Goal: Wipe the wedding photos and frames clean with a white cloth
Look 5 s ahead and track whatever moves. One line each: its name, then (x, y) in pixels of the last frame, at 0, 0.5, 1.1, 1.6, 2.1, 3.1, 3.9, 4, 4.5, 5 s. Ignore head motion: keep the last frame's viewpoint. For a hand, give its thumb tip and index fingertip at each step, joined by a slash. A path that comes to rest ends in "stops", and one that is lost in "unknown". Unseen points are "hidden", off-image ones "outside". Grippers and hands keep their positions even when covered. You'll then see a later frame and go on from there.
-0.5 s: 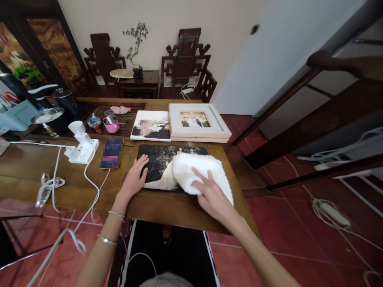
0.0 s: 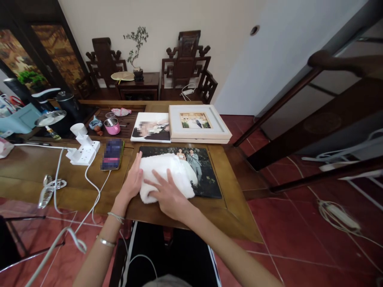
white fluffy cloth: (165, 176) (179, 162) (203, 158) (205, 188) (202, 161) (204, 164) (197, 153) (198, 158) (193, 177) (186, 169)
left hand: (142, 169)/(142, 153) (149, 170)/(151, 161) stops
right hand: (164, 197)/(149, 199) (177, 176)/(161, 168) (203, 174)/(187, 168) (218, 219)/(194, 212) (209, 180)/(194, 176) (213, 183)/(197, 181) (200, 167)/(187, 165) (200, 174)/(185, 171) (199, 199)/(181, 193) (188, 187)/(170, 182)

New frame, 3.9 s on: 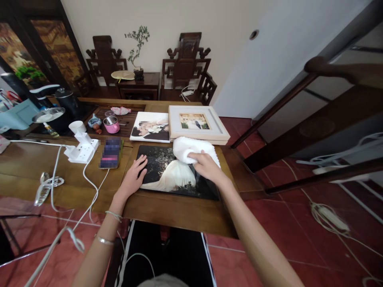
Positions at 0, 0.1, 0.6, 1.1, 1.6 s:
white fluffy cloth: (196, 153) (197, 158) (191, 177) (185, 169) (179, 162)
right hand: (199, 167)/(186, 165) (199, 175)/(184, 171) (197, 198)/(179, 193) (187, 187)/(169, 181) (178, 175)/(164, 168)

